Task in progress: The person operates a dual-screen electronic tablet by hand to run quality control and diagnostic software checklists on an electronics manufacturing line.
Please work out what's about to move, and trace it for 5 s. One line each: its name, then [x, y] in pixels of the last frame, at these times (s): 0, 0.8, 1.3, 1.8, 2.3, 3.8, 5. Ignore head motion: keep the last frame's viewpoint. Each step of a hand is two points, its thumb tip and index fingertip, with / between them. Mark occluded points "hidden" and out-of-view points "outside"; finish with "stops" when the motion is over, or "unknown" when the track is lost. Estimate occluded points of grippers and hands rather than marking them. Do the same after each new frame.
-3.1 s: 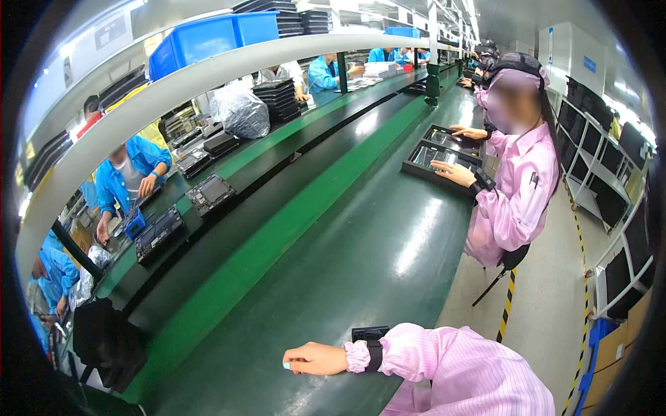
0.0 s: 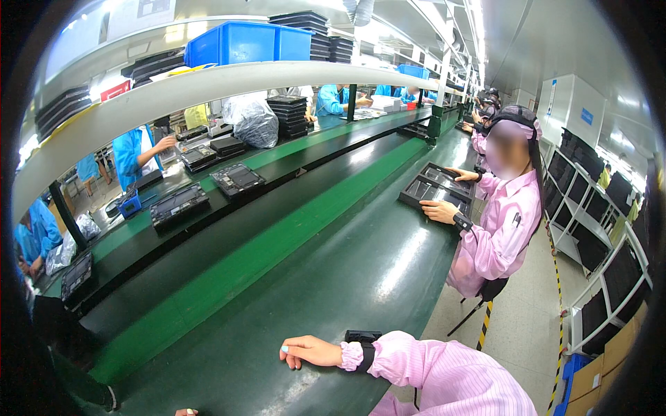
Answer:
black foam two-slot tray: [439, 191] [439, 191] [439, 191] [439, 191] [439, 191] [439, 191] [361, 270]
black tablet with protective film: [432, 197] [432, 197] [432, 197] [432, 197] [432, 197] [432, 197] [340, 284]
black tablet with wrinkled protective film: [448, 178] [448, 178] [448, 178] [448, 178] [448, 178] [448, 178] [384, 246]

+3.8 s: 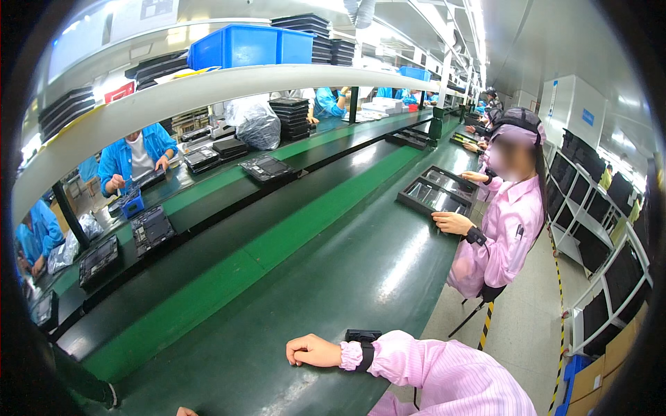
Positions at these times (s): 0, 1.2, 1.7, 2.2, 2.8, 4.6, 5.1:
black foam two-slot tray: [439, 194] [363, 273] [254, 386] [264, 382] [229, 403] stops
black tablet with protective film: [433, 201] [342, 287] [220, 414] [237, 405] outside stops
black tablet with wrinkled protective film: [452, 182] [387, 248] [294, 345] [303, 348] [271, 375] stops
left hand: outside [193, 404]/[196, 403] [176, 415]/[163, 403] outside/[177, 406] outside/[173, 414] outside outside
right hand: [295, 358]/[293, 362] [328, 316]/[336, 305] [248, 401]/[245, 391] [332, 351]/[312, 350] [369, 320]/[360, 307] [313, 369]/[315, 357] [306, 364]/[308, 346]

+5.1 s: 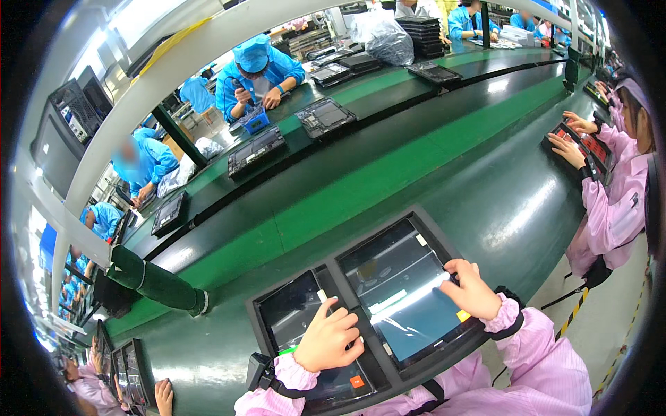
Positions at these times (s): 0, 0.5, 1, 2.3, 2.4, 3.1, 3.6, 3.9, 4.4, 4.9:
black tablet with protective film: [310, 339] [305, 342] [318, 363] stops
black tablet with wrinkled protective film: [402, 291] [402, 295] [403, 295] [408, 321] stops
left hand: [360, 340]/[348, 341] [360, 344]/[340, 344] [377, 372]/[355, 370] [355, 384]/[360, 365] [354, 384]/[359, 365] [352, 382]/[354, 366] [283, 359]/[284, 346] [274, 335]/[273, 320] [283, 318]/[286, 315] [281, 317]/[284, 315]
right hand: [440, 288]/[447, 269] [437, 269]/[424, 273] [438, 266]/[424, 274] [448, 281]/[428, 287] [446, 281]/[427, 286] [463, 313]/[458, 297] [459, 321]/[456, 302] [427, 273]/[422, 259] [361, 268]/[358, 269] [373, 255]/[371, 258]

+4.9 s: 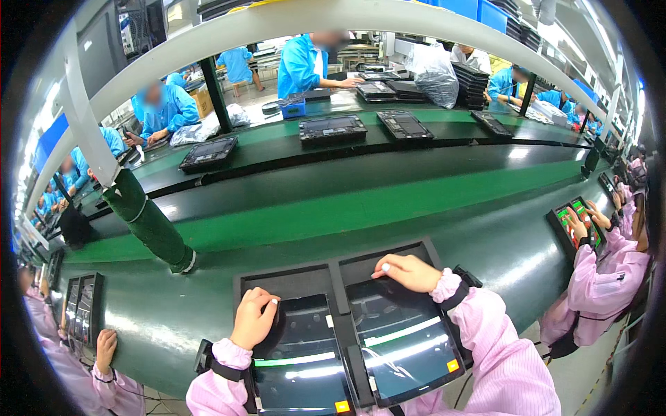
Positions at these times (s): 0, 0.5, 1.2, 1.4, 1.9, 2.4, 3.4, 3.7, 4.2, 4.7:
black tablet with protective film: [298, 357] [298, 357] [298, 357] [298, 357] [298, 357] [292, 352] [292, 346] [291, 345] [284, 339] [283, 334]
black tablet with wrinkled protective film: [402, 334] [402, 334] [402, 334] [402, 334] [402, 334] [400, 331] [398, 328] [395, 328] [390, 323] [385, 319]
left hand: [274, 302]/[277, 301] [307, 300]/[309, 297] [302, 301]/[307, 295] [291, 364]/[302, 348] [292, 398]/[288, 373] outside/[269, 388] [292, 414]/[254, 380] [318, 411]/[294, 384] [312, 407]/[284, 378] [312, 404]/[292, 376]
right hand: [383, 268]/[379, 270] [402, 256]/[395, 270] [404, 255]/[399, 262] [442, 312]/[428, 310] [465, 343]/[452, 336] [408, 396]/[410, 374] [407, 395]/[412, 367] [419, 388]/[426, 360] [414, 389]/[422, 358] [415, 385]/[422, 352]

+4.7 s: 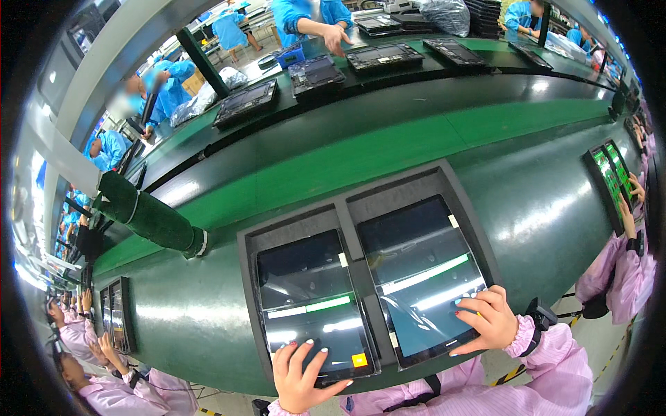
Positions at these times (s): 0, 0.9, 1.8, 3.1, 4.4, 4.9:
black tablet with protective film: [310, 306] [311, 304] [309, 306] [302, 290] stops
left hand: [346, 379]/[323, 352] [322, 378]/[290, 354] [318, 381]/[259, 345] [267, 328]/[243, 295] [259, 337]/[231, 311] [245, 331]/[230, 309]
right hand: [453, 352]/[462, 316] [455, 350]/[463, 315] [455, 344]/[465, 306] [484, 255]/[483, 230] [492, 302]/[481, 295] [495, 269]/[492, 255]

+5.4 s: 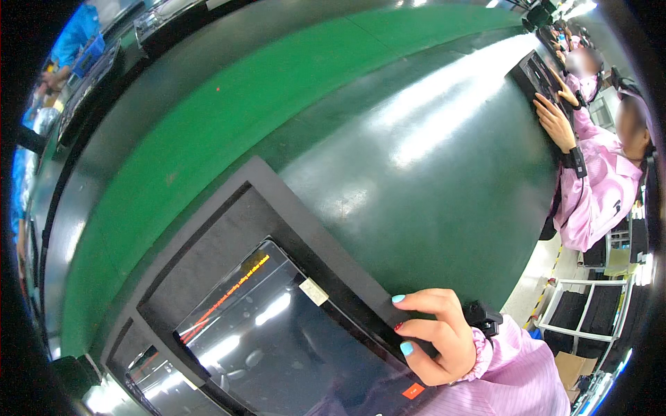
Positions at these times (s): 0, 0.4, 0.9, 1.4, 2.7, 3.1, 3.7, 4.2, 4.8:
left hand: outside outside outside outside/[165, 415] outside outside [174, 365]/[146, 346] [176, 323]/[164, 310] [166, 369]/[138, 354]
right hand: [408, 343]/[400, 327] [401, 316]/[401, 282] [410, 278]/[411, 239] [427, 287]/[430, 260] [413, 381]/[401, 384] [399, 389]/[389, 395] [320, 271]/[303, 245] [260, 232]/[263, 217] [318, 211]/[321, 187]

